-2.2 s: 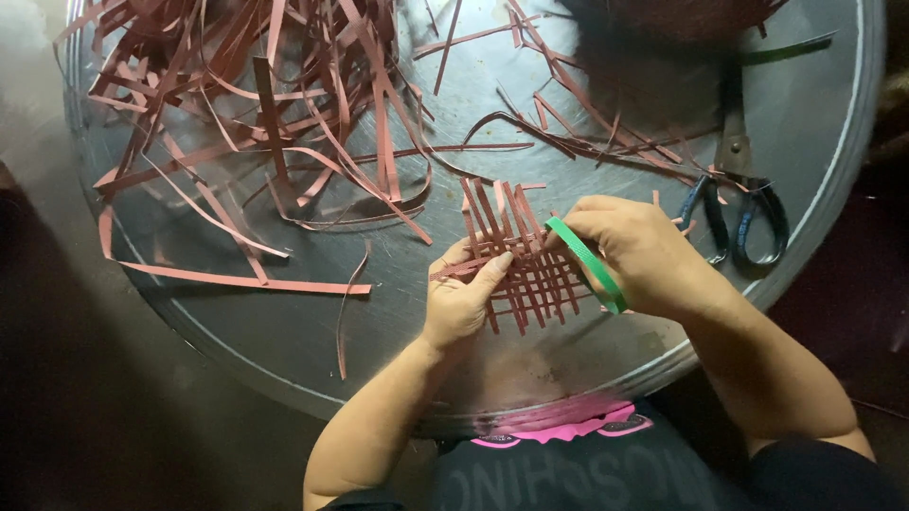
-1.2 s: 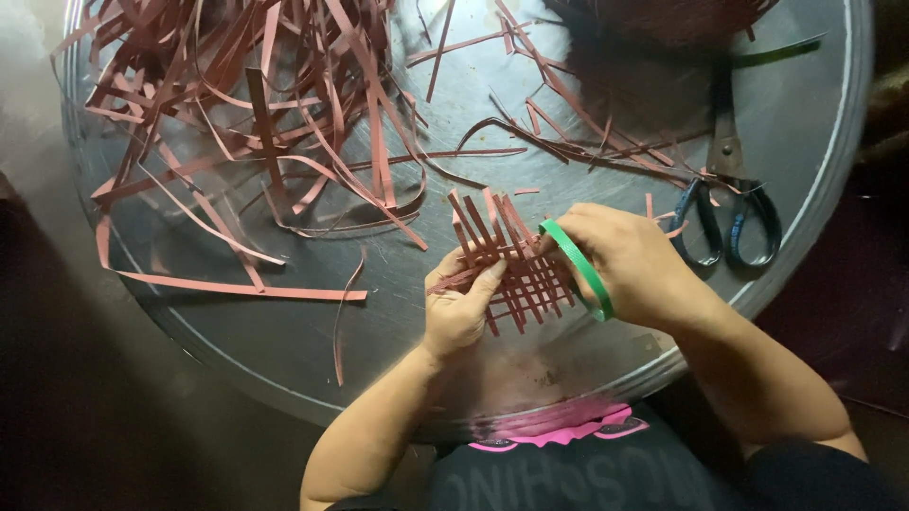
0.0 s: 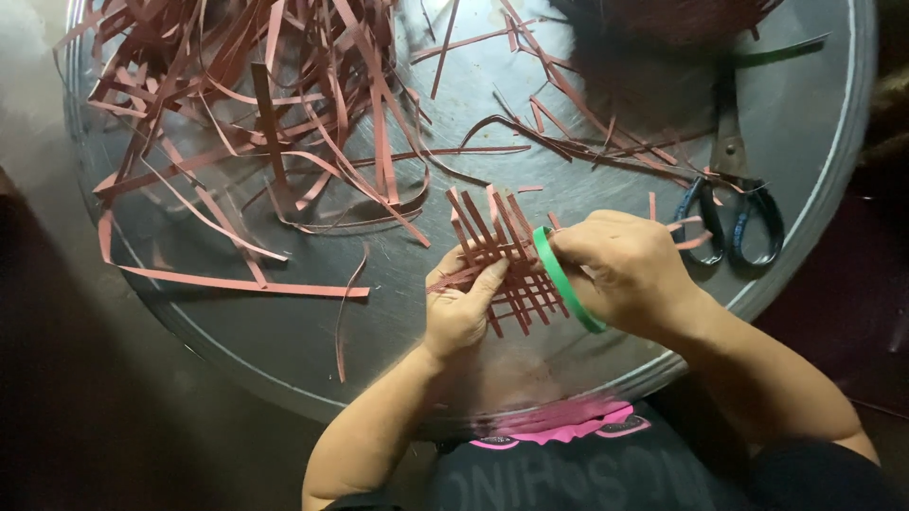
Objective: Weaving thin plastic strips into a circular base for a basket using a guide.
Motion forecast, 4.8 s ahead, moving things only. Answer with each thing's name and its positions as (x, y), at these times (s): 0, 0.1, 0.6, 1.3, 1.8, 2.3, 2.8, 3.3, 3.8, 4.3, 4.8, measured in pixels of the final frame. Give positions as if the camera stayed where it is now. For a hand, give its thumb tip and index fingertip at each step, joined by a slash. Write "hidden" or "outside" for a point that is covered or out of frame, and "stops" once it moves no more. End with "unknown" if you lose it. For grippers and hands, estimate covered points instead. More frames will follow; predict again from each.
green plastic ring: (570, 280) (552, 282) (541, 291) (540, 276) (527, 270) (525, 271) (521, 264) (526, 269) (531, 275) (529, 276) (528, 284)
left hand: (512, 261)/(500, 236) (509, 259)/(497, 235) (513, 262)/(501, 238) (515, 261)/(503, 237) (512, 261)/(497, 238) (507, 262)/(495, 239) (504, 266)/(502, 251) (510, 265)/(508, 251) (508, 272)/(499, 252) (515, 268)/(512, 255) (524, 269)/(510, 248)
right hand: (555, 247)/(558, 270) (537, 264)/(541, 270) (563, 263)/(565, 257) (561, 254)/(552, 255) (547, 257)/(550, 257) (538, 259)/(544, 258) (534, 252)/(544, 260) (538, 255)/(550, 264) (537, 260)/(546, 267) (540, 258)/(551, 265) (540, 266)/(551, 268)

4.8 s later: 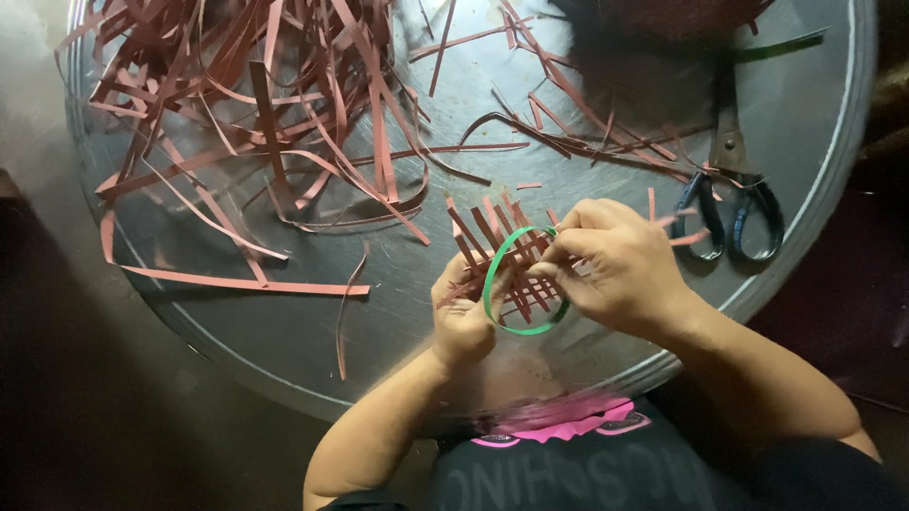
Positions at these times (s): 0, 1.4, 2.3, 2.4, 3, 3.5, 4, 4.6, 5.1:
green plastic ring: (527, 281) (544, 292) (544, 294) (544, 291) (542, 293) (554, 298) (545, 301) (543, 300) (538, 295)
right hand: (538, 263)/(549, 265) (546, 262)/(559, 267) (549, 265)/(562, 273) (550, 266)/(560, 270) (548, 267)/(561, 275) (563, 274)/(565, 254) (587, 268)/(569, 265) (575, 262)/(575, 272) (574, 265)/(570, 267)

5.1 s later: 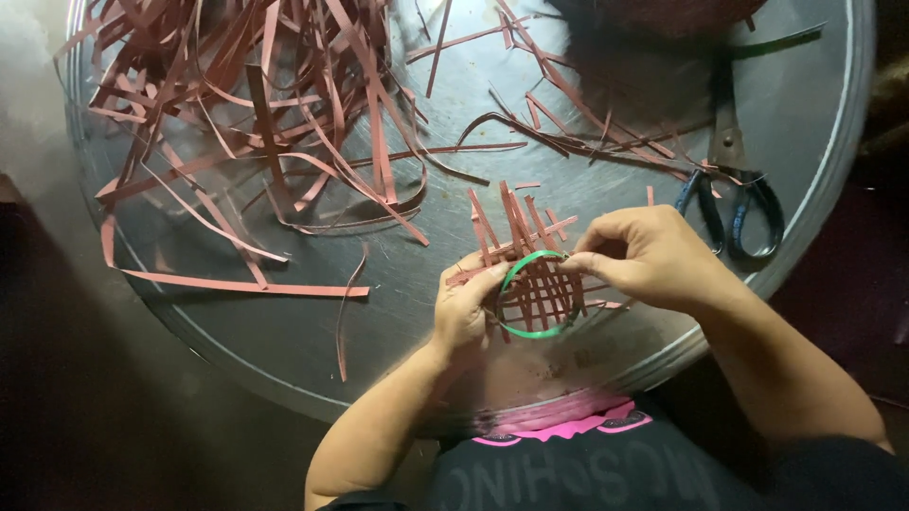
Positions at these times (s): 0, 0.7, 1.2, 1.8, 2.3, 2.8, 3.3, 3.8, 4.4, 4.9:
woven lattice of pink strips: (531, 277) (535, 284) (529, 278) (515, 257) (513, 263) (524, 269) (529, 277) stops
green plastic ring: (538, 294) (544, 304) (539, 292) (541, 268) (523, 270) (530, 286) (535, 291) stops
left hand: (512, 257)/(518, 247) (515, 259)/(521, 252) (509, 253)/(517, 243) (482, 247)/(489, 233) (478, 235)/(493, 224) (494, 239)/(509, 234) (513, 250)/(529, 249) (536, 269)/(532, 255) (506, 253)/(519, 252) (515, 260)/(522, 259)
right hand: (574, 263)/(570, 265) (584, 273)/(578, 275) (573, 267)/(569, 256) (566, 246)/(568, 237) (567, 245)/(568, 227) (582, 253)/(572, 248) (577, 261)/(575, 261) (576, 267)/(575, 269) (579, 268)/(573, 268) (582, 257)/(572, 260)

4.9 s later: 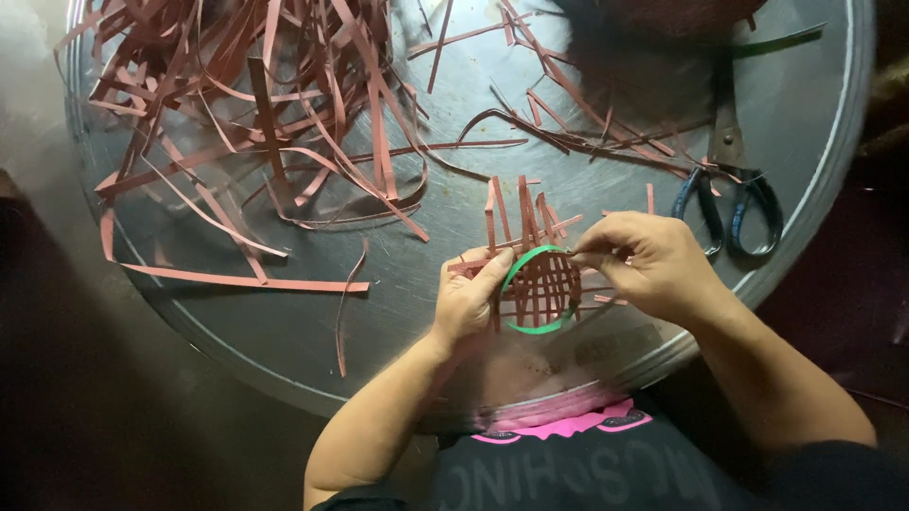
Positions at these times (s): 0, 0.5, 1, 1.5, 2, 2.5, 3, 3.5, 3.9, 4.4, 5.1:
woven lattice of pink strips: (533, 273) (530, 273) (529, 266) (521, 259) (526, 256) (538, 269) (542, 277) (543, 270) (549, 270) stops
green plastic ring: (538, 290) (537, 290) (537, 284) (533, 272) (538, 274) (547, 281) (549, 287) stops
left hand: (517, 253)/(523, 252) (510, 247)/(516, 246) (527, 245)/(528, 232) (490, 227)/(444, 190) (554, 302)/(517, 241) (547, 293)/(527, 283) (537, 280)/(525, 289) (555, 294)/(537, 277) (561, 301)/(535, 272) (563, 304)/(545, 273) (561, 312)/(541, 258)
right hand: (584, 251)/(574, 253) (578, 255)/(568, 256) (577, 238)/(575, 217) (538, 234)/(531, 227) (541, 238)/(538, 234) (534, 233)/(527, 238) (526, 223)/(530, 236) (547, 219)/(546, 214) (573, 255)/(570, 250) stops

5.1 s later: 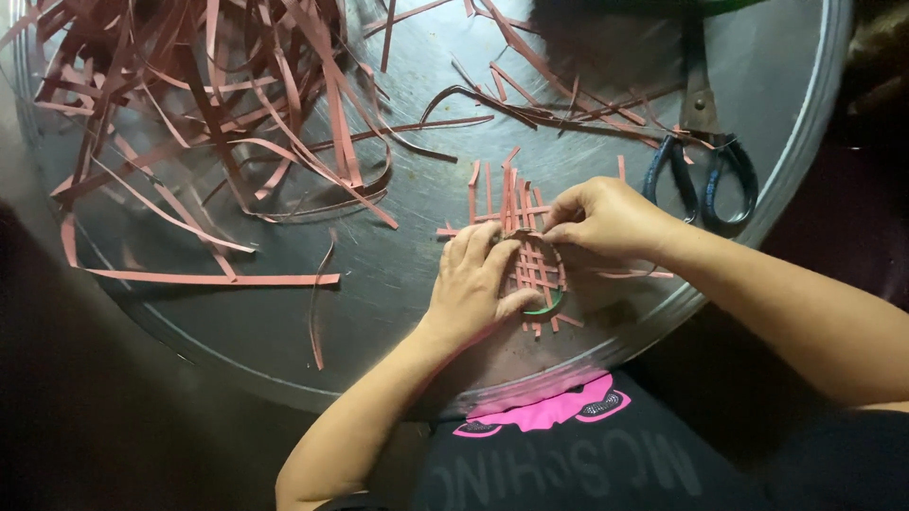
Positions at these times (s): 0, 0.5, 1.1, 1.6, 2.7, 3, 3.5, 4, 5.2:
left hand: (539, 297)/(516, 244) (532, 299)/(513, 239) (533, 299)/(513, 227) (539, 292)/(504, 233) stops

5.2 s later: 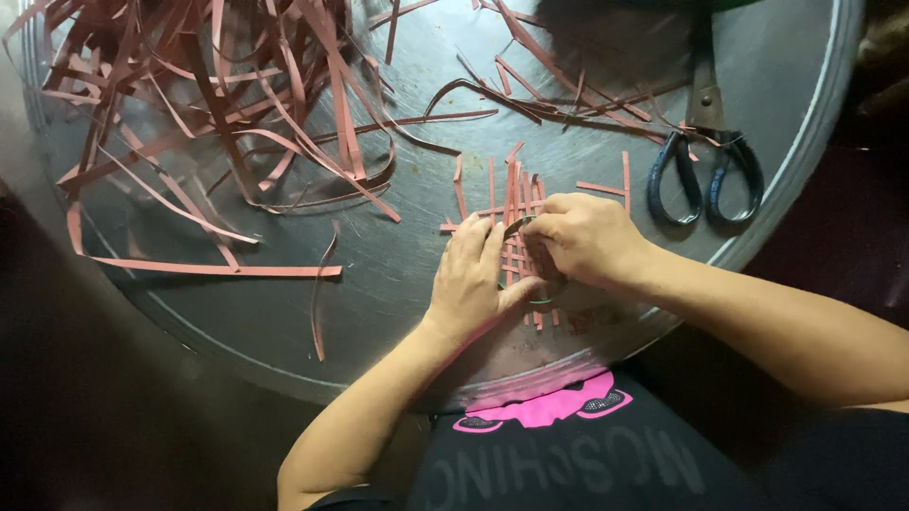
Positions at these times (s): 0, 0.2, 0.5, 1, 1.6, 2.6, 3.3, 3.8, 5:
left hand: (544, 280)/(501, 225) (543, 280)/(502, 225) (543, 280)/(501, 225) (546, 279)/(500, 224) (543, 281)/(501, 228) (541, 284)/(503, 227) (543, 285)/(504, 228) (542, 284)/(502, 229) (504, 263)/(436, 199)
right hand: (536, 235)/(533, 233) (534, 236)/(534, 233) (552, 237)/(541, 229) (541, 237)/(540, 227) (539, 242)/(534, 237) (545, 234)/(540, 231) (539, 234)/(547, 232) (535, 234)/(543, 230) (542, 224)/(540, 211)

